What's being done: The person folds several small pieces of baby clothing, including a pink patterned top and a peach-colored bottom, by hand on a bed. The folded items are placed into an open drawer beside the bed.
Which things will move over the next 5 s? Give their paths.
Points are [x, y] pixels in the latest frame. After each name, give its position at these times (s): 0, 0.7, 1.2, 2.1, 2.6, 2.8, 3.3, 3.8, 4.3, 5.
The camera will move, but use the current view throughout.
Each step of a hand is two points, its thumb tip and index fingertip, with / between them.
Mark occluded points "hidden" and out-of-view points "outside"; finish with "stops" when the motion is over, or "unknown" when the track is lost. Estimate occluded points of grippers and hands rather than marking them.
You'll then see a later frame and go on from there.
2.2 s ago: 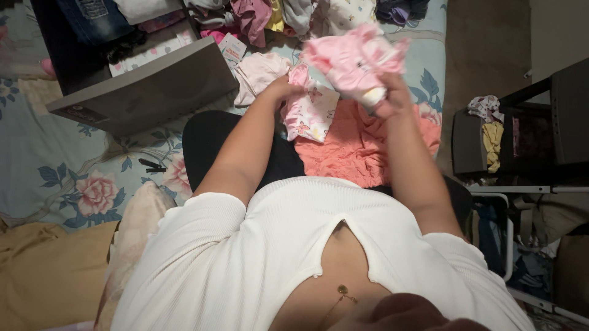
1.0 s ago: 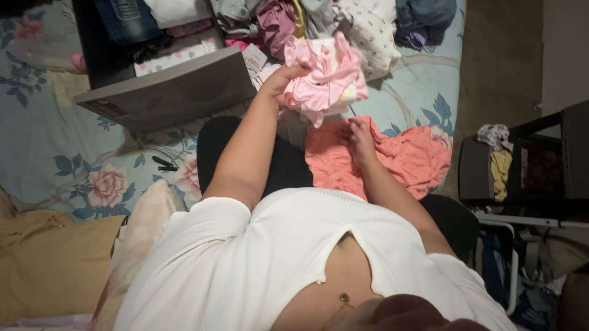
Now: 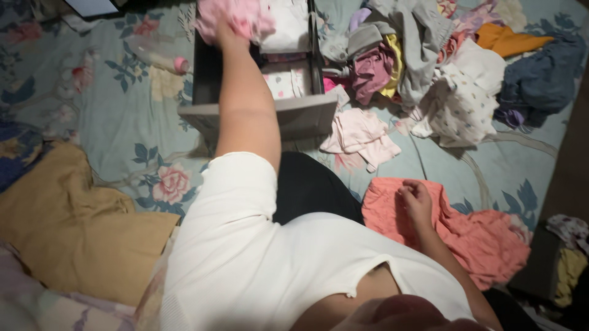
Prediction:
pink ruffled baby clothes: [237, 17] [226, 21] [229, 28] [267, 43] stops
pale pink baby garment: [361, 137] [361, 137] [361, 137] [366, 129] [384, 149] [394, 154] stops
left hand: outside/[222, 12] [266, 2]/outside [267, 22]/[243, 5] [379, 125]/[381, 121] [410, 172]/[416, 168] [419, 177]/[425, 175] [418, 189]/[421, 183] [419, 187]/[428, 181] [414, 188]/[417, 183] [409, 190]/[408, 186]
right hand: [402, 188]/[403, 181] [399, 187]/[402, 183] [396, 188]/[398, 183] [392, 182]/[394, 173] [409, 176]/[418, 166] [420, 174]/[421, 170] [415, 188]/[412, 188] [414, 188]/[409, 184] [413, 191]/[410, 188] [412, 191]/[412, 191]

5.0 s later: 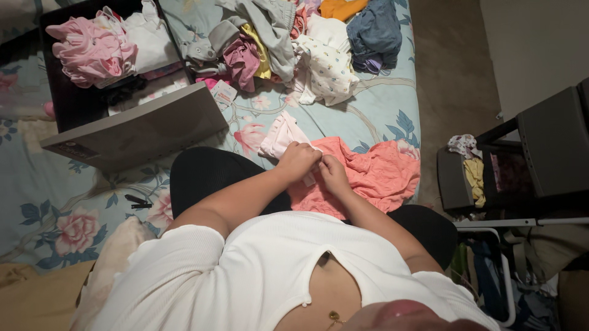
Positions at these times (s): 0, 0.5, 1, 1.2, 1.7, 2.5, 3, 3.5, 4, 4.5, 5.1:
left hand: [315, 165]/[313, 162] [313, 162]/[315, 162] [319, 161]/[324, 155] [319, 159]/[320, 154] [317, 165]/[316, 161] [322, 156]/[323, 155] [322, 155]/[321, 154] [322, 164]/[321, 162] [324, 166]/[319, 166] stops
right hand: [320, 164]/[321, 165] [324, 162]/[322, 162] [325, 164]/[324, 165] [325, 164]/[324, 165] [324, 165]/[324, 165] [327, 159]/[324, 160] [328, 159]/[325, 162] [324, 166]/[327, 157] [327, 165]/[328, 160] [332, 166]/[333, 155] [328, 167]/[328, 158]

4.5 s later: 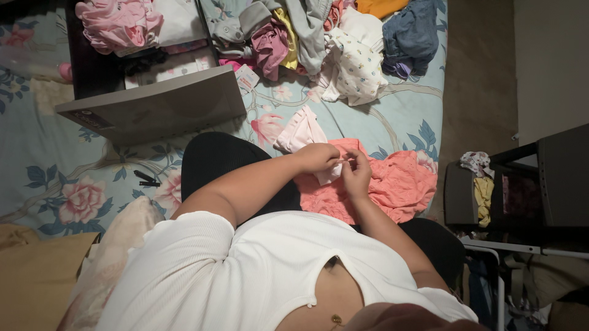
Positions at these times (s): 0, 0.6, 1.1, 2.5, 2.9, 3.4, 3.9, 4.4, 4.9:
left hand: [338, 162]/[332, 163] [336, 164]/[336, 161] [335, 165]/[337, 161] [339, 164]/[335, 163] [336, 154]/[332, 153] [335, 154]/[331, 152] [340, 158]/[339, 156] [344, 158]/[343, 156] [345, 151]/[344, 149]
right hand: [344, 163]/[347, 151] [340, 163]/[342, 154] [340, 163]/[337, 155] [347, 153]/[339, 162] [343, 154]/[339, 158] [337, 161]/[339, 160] [346, 161]/[345, 156] [346, 161]/[345, 153] [351, 155]/[355, 139]

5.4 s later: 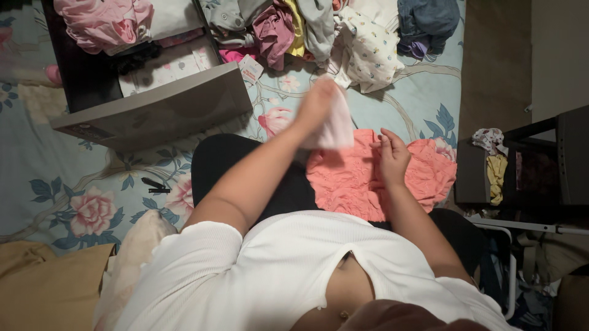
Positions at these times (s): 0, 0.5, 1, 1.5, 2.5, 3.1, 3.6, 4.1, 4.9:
pale pink baby garment: [331, 120] [275, 109] stops
pink butterfly-print pants: hidden hidden hidden hidden hidden outside outside [515, 76] [401, 107]
white baby garment with small print: [368, 46] [368, 46] [365, 28] [362, 35] [349, 37] [354, 121] stops
left hand: [330, 88]/[334, 86] [318, 104]/[312, 76] [322, 122]/[319, 101] [322, 126]/[320, 108] [323, 128]/[322, 110] [322, 129]/[321, 110] [324, 132]/[323, 116] [381, 140]/[372, 75] [376, 95]/[424, 95]
right hand: [383, 136]/[380, 129] [367, 73]/[376, 50] [335, 48]/[347, 21] [349, 31]/[363, 10] [362, 32]/[377, 10] outside outside [540, 77]/outside [374, 164]/[388, 122]

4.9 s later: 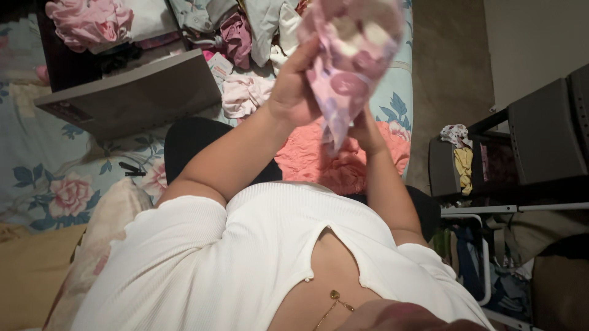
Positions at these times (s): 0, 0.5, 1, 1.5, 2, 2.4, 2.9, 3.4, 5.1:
pink butterfly-print pants: [350, 64] [314, 91] [332, 133] [329, 132] [329, 126] [331, 125] [327, 131] [324, 130] [337, 138]
left hand: [314, 33]/[353, 32] [232, 27]/[264, 15] [264, 107]/[261, 99] [271, 110]/[270, 99] [264, 99]/[255, 88] [261, 98]/[252, 84] [275, 106]/[279, 91] [297, 142]/[297, 108] unknown
right hand: [339, 131]/[349, 92] [376, 146]/[366, 129] [394, 132]/[404, 128] [397, 144]/[401, 133] [408, 129]/[411, 123] [404, 135]/[407, 122] [396, 131]/[404, 121] [382, 133]/[394, 116] [385, 125]/[394, 122]

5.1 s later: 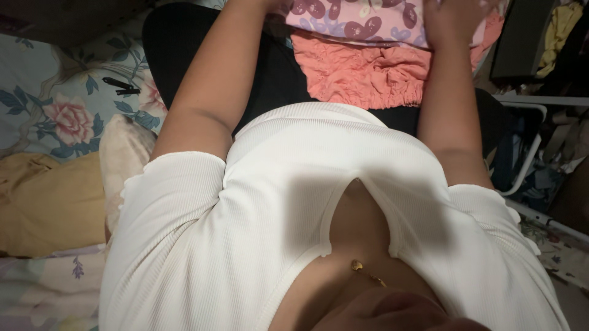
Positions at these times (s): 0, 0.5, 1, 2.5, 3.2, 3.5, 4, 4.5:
pink butterfly-print pants: [364, 18] [365, 15] outside stops
right hand: outside [454, 22]/outside [470, 289]/[423, 254] outside outside [377, 1]/outside outside outside

